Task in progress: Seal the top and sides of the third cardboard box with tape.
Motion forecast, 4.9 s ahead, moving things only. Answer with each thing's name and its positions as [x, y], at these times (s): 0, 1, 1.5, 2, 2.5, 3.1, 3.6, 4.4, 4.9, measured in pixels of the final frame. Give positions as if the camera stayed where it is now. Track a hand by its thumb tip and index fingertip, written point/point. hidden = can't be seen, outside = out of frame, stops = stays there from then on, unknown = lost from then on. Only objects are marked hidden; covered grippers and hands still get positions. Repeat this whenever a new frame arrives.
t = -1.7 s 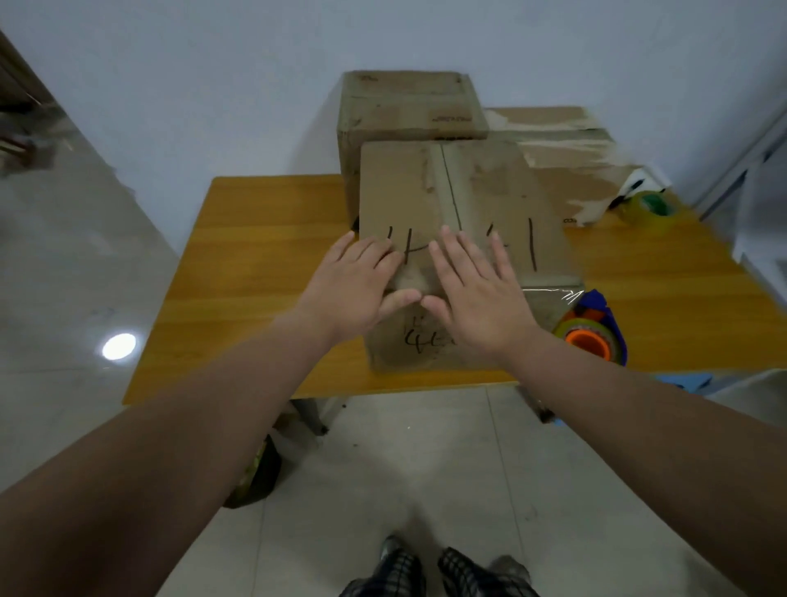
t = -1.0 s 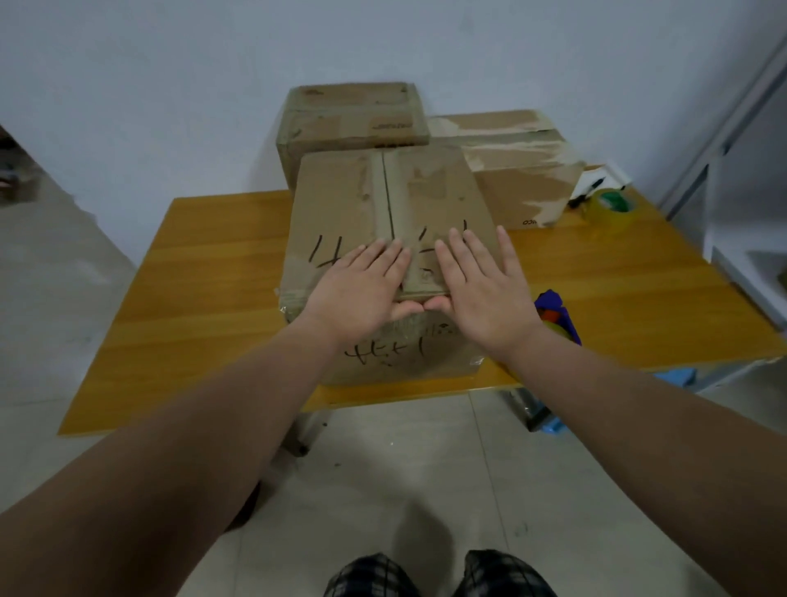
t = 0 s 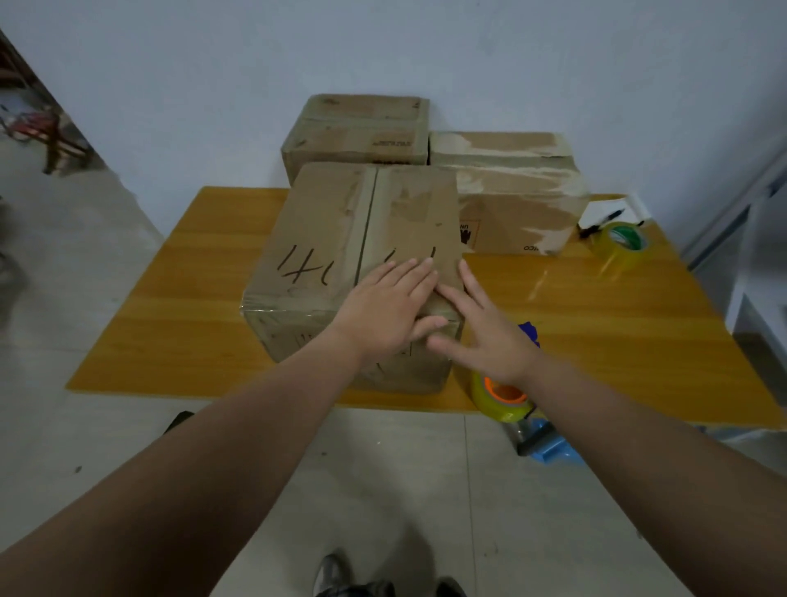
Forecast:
cardboard box with black handwriting: [362, 265] [362, 273] [305, 286] [265, 308] [283, 290] [358, 270] [357, 277] stops
blue and orange tape dispenser with tape roll: [508, 382] [508, 382] [508, 382] [508, 382] [508, 382] [508, 382] [520, 361] [387, 334] [275, 315]
left hand: [445, 315]/[434, 264] [272, 315]/[281, 265] [252, 423]/[285, 354] [263, 363]/[263, 286] [237, 418]/[293, 336] [440, 332]/[455, 286] [446, 320]/[454, 282] [344, 266]/[346, 293] [193, 293]/[187, 314]
right hand: [427, 334]/[430, 277] [453, 294]/[475, 271] [335, 309]/[404, 323] [354, 297]/[408, 277] [356, 282]/[397, 277] [513, 365]/[536, 350] [530, 369]/[548, 343] [399, 346]/[419, 281] [300, 349]/[261, 253]

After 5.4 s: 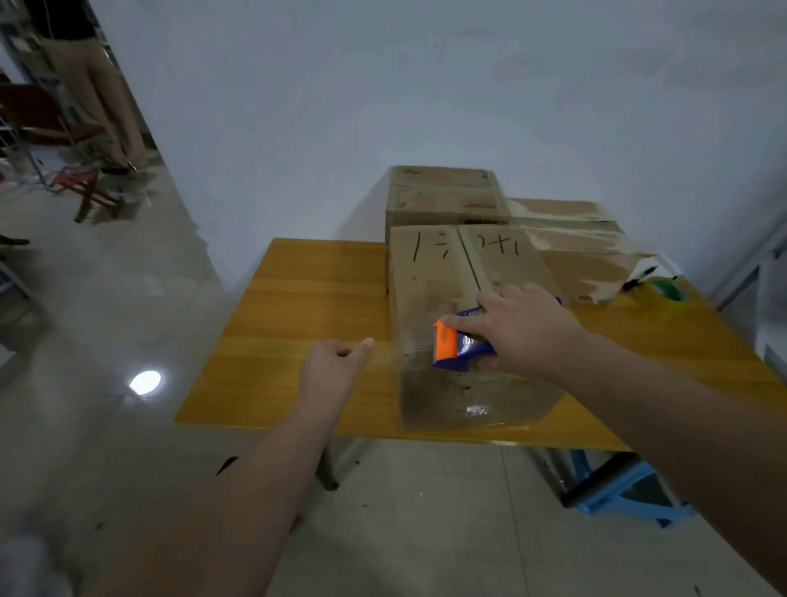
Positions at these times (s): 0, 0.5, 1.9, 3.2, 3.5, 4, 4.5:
blue and orange tape dispenser with tape roll: [473, 341] [471, 339] [474, 343] [534, 337] [578, 339] [578, 342] [604, 336]
left hand: [370, 337]/[342, 367] [381, 357]/[366, 382] [393, 367]/[397, 368] [419, 373]/[417, 325] [425, 376]/[421, 326] [512, 382]/[499, 323] [500, 380]/[507, 324]
right hand: [461, 352]/[432, 300] [457, 351]/[426, 303] [460, 349]/[429, 302] [522, 359]/[481, 301] [555, 354]/[518, 307] [556, 353]/[522, 307] [587, 361]/[546, 301]

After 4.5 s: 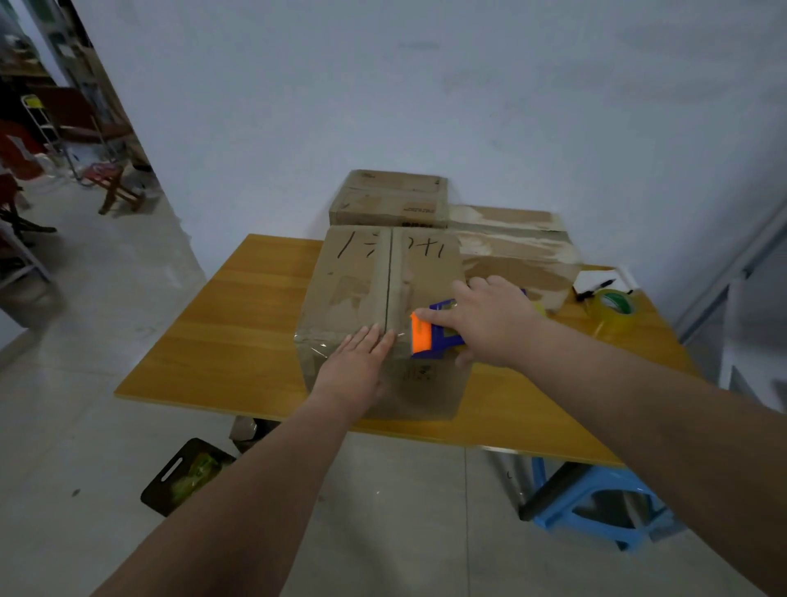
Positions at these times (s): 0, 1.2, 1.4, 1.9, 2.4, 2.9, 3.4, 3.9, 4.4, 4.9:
blue and orange tape dispenser with tape roll: [450, 330] [506, 339] [504, 339] [586, 339] [568, 355] [561, 414] [506, 403] [505, 411] stops
left hand: [380, 370]/[391, 318] [370, 373]/[363, 318] [440, 370]/[436, 312] [446, 363]/[459, 318] [459, 364]/[468, 323] [463, 373]/[456, 340] [486, 363]/[457, 340] [491, 362]/[457, 346] [446, 362]/[453, 322] [441, 365]/[452, 322]
right hand: [443, 354]/[410, 295] [494, 350]/[467, 306] [495, 351]/[469, 305] [574, 362]/[544, 303] [547, 363]/[517, 332] [536, 398]/[533, 370] [515, 382]/[529, 405] [500, 351]/[496, 360] [487, 369]/[500, 366] [468, 365]/[477, 366]

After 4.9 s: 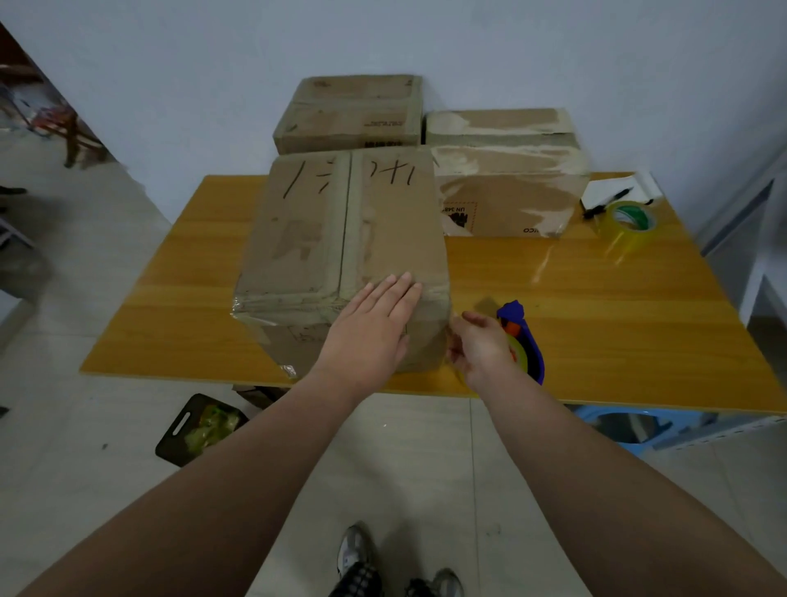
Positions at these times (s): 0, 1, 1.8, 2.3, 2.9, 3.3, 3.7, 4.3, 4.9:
left hand: [408, 324]/[418, 271] [404, 322]/[420, 268] [400, 321]/[418, 268] [261, 335]/[259, 280] [253, 302]/[275, 269] [266, 319]/[270, 266] [306, 293]/[318, 253] [349, 310]/[348, 254] [406, 294]/[407, 250]
right hand: [447, 315]/[459, 314] [437, 327]/[455, 332] [431, 311]/[447, 238] [428, 306]/[420, 270] [267, 293]/[277, 259] [283, 325]/[286, 265] [327, 288]/[347, 235] [370, 316]/[388, 258] [410, 297]/[409, 259]

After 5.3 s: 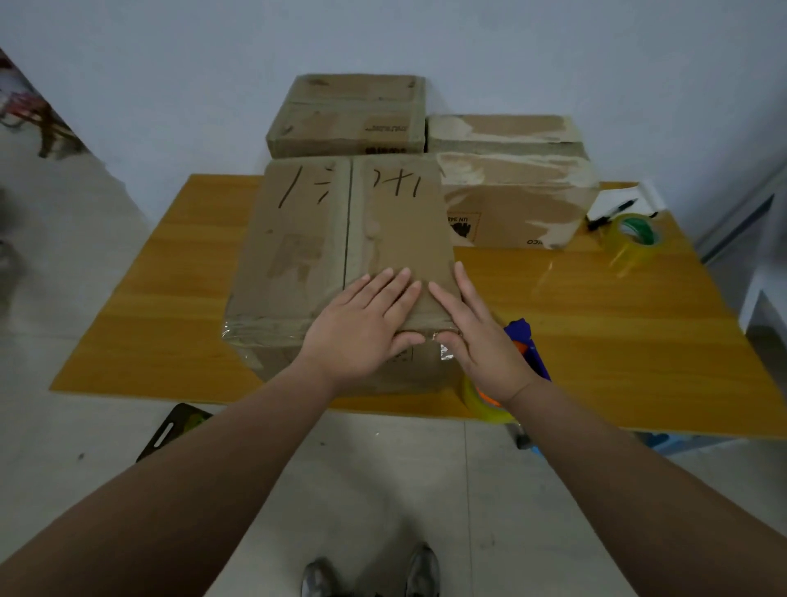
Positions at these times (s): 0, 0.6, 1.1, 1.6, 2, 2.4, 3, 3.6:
cardboard box with black handwriting: [344, 271] [344, 271] [351, 283] [280, 303] [264, 306] [240, 301] [128, 255] [175, 161]
left hand: [416, 330]/[401, 290] [421, 333]/[414, 274] [225, 338]/[235, 289] [183, 373]/[221, 323] [129, 310]/[118, 268] [89, 318]/[86, 288] [163, 295]/[157, 244] [207, 184]/[213, 154]
right hand: [431, 329]/[429, 277] [449, 283]/[460, 257] [463, 287]/[511, 305] [343, 338]/[391, 328] [355, 294]/[379, 300] [304, 302]/[350, 275] [165, 278]/[223, 231] [230, 146]/[236, 146]

